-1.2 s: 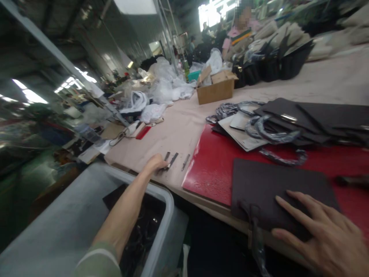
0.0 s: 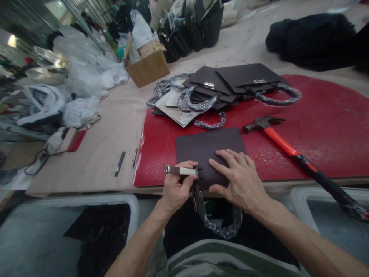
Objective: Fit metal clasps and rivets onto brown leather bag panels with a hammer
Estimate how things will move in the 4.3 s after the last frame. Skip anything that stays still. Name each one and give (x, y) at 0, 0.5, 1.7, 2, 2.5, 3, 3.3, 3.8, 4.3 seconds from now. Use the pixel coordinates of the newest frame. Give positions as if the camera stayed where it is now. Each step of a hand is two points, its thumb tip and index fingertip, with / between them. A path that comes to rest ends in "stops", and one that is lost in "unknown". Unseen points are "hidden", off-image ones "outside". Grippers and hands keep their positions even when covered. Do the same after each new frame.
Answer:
two-pronged metal punch with white band: (182, 171) (190, 177) (114, 152) (114, 159) stops
flat dark metal chisel punch: (120, 163) (120, 163) (120, 163) (120, 159) (143, 160) (192, 170) (197, 175) (200, 178) (197, 182)
left hand: (194, 175)/(193, 169) (202, 178)/(201, 174) (120, 160)/(118, 163) (123, 163)/(120, 165) (146, 159)/(142, 155) (195, 173)/(191, 168) (197, 178)/(193, 171) (204, 181)/(205, 176) (200, 183)/(201, 178)

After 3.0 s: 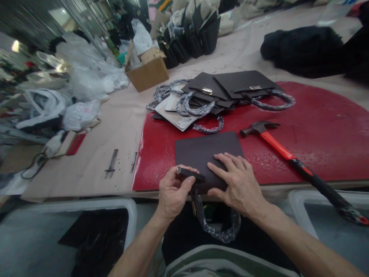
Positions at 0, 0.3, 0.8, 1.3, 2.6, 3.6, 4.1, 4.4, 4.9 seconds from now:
claw hammer with orange and black handle: (290, 158) (290, 158) (290, 158) (290, 158) (290, 158) (290, 164) (288, 166) (287, 167) (285, 169)
flat dark metal chisel punch: (191, 174) (197, 178) (200, 182) (198, 186) (203, 180) stops
left hand: (193, 177)/(190, 171) (195, 181)/(192, 175) (203, 185)/(203, 180) (199, 186)/(199, 182) (204, 181)/(207, 178) stops
right hand: (211, 188)/(209, 165) (211, 188)/(209, 165) (212, 186)/(209, 165) (211, 187)/(209, 165) (211, 188)/(210, 165) (289, 166)/(300, 168) unknown

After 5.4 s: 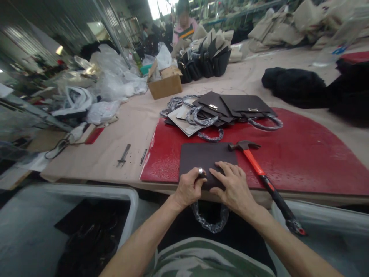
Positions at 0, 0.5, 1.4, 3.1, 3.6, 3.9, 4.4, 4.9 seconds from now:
flat dark metal chisel punch: (201, 173) (197, 178) (204, 172) hidden hidden hidden (160, 154) (128, 149)

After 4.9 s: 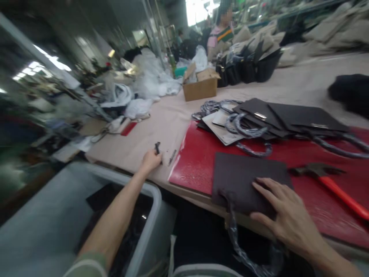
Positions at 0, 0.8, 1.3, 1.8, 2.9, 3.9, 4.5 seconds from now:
claw hammer with orange and black handle: (349, 200) (349, 200) (349, 200) (349, 200) hidden (358, 258) outside
flat dark metal chisel punch: (157, 148) (158, 154) (159, 157) stops
thin round metal punch: (172, 157) (169, 152) (240, 182) (247, 188) (253, 196) stops
left hand: (159, 155)/(158, 158) (170, 155)/(168, 157) (243, 183)/(238, 181) (247, 191)/(249, 190) (250, 199)/(256, 203) (249, 199)/(255, 199) (250, 198)/(254, 201)

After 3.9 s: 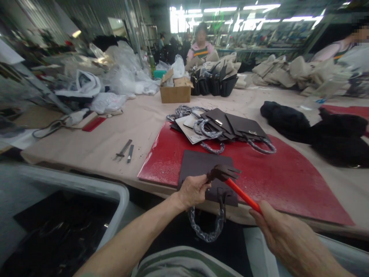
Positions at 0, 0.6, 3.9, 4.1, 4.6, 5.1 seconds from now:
claw hammer with orange and black handle: (255, 207) (268, 192) stops
brown leather bag panel with metal clasp: (246, 127) (246, 127) (252, 126) (236, 122) (208, 181) (209, 175)
thin round metal punch: (208, 183) (209, 182) (144, 155) stops
right hand: (253, 211)/(259, 217) (240, 188)/(243, 179) (259, 142)/(265, 143) (266, 153)/(266, 160) (207, 238)/(203, 237) (204, 222)/(201, 219)

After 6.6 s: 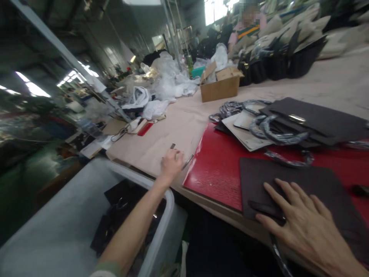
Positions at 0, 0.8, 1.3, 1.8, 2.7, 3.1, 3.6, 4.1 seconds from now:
two-pronged metal punch with white band: (172, 147) (169, 153) (192, 168) (229, 186) (241, 201) (246, 208) (244, 217) (240, 214)
left hand: (181, 156)/(181, 155) (172, 159)/(168, 160) (200, 174)/(198, 173) (238, 196)/(239, 192) (250, 210)/(253, 205) (254, 214)/(257, 208) (250, 216)/(256, 216) (247, 215)/(252, 210)

